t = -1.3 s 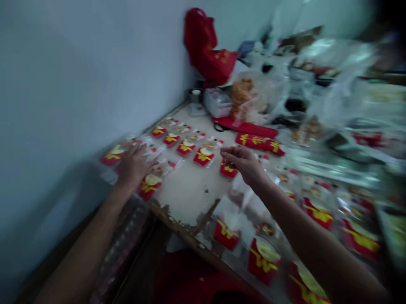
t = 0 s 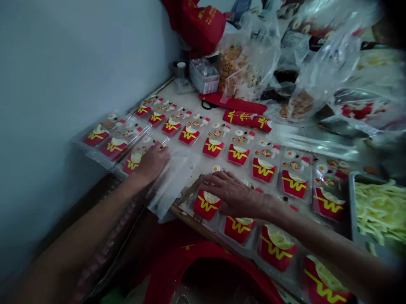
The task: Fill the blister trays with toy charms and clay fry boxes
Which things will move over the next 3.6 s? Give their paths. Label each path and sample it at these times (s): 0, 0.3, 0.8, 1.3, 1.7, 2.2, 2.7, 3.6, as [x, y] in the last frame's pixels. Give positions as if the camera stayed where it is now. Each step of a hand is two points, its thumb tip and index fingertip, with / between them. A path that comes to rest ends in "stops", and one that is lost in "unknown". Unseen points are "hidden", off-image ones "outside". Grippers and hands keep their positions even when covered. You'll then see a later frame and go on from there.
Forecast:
clear plastic sleeve bag: [171, 183] [168, 182] [168, 180] [170, 179] [173, 180] [181, 190] [186, 192] [181, 185]
blister tray with red fry box and charms: [209, 198] [202, 194] [217, 187] [235, 163] [238, 146] [236, 136] [232, 148] [223, 166]
left hand: [169, 156]/[170, 155] [165, 152]/[167, 152] [178, 147]/[176, 148] [189, 151]/[188, 154] [195, 154]/[193, 156] [205, 160]/[198, 158] [212, 166]/[204, 155] [204, 160]/[203, 151]
right hand: [220, 207]/[200, 188] [213, 204]/[191, 180] [224, 194]/[205, 170] [239, 172]/[226, 144] [235, 157]/[235, 127] [229, 145]/[234, 113] [230, 157]/[231, 125] [227, 174]/[215, 151]

